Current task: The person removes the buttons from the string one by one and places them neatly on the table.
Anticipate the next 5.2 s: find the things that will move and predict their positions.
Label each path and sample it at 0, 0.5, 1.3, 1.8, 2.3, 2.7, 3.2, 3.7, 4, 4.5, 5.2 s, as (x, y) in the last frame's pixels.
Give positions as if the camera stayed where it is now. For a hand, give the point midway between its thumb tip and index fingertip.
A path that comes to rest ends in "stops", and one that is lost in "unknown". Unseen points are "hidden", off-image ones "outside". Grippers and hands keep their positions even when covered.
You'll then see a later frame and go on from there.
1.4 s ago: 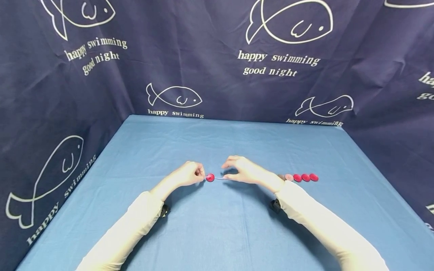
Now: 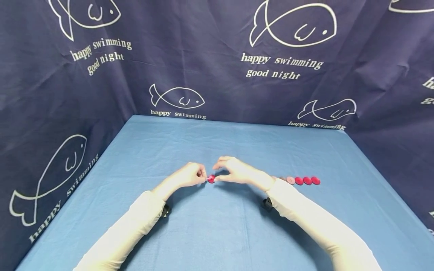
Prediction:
right hand: (218, 176) (214, 178) (211, 179) (211, 181) (211, 182) (213, 182) (213, 182) (214, 182) (215, 182) (217, 180) (220, 179)

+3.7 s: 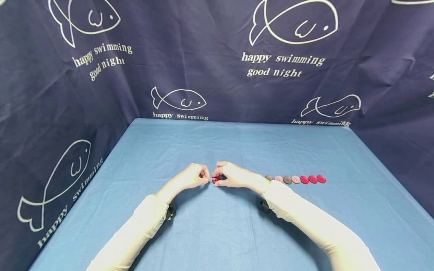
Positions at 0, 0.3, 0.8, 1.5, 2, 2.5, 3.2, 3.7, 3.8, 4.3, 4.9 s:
red button: (216, 179) (217, 179) (218, 178) (221, 177) (224, 177) (227, 177) (230, 177) (233, 177) (234, 177) (235, 177) (238, 177)
thin white string: (212, 178) (212, 178) (213, 178) (214, 178) (216, 178) (217, 177) (219, 177) stops
right hand: (217, 183) (219, 183) (220, 181) (224, 180) (227, 180) (230, 180) (233, 180) (236, 179) (236, 180) (238, 179) (240, 180)

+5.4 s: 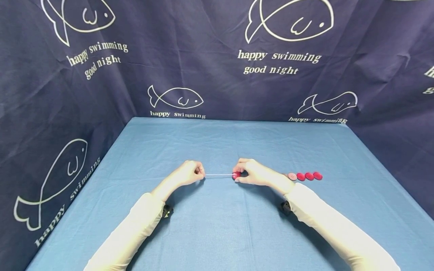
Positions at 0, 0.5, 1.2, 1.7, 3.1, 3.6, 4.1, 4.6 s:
red button: (236, 175) (238, 176) (239, 175) (240, 175) (244, 174) (247, 175) (248, 175) (250, 175)
right hand: (239, 179) (241, 180) (241, 179) (242, 178) (247, 177) (249, 178) stops

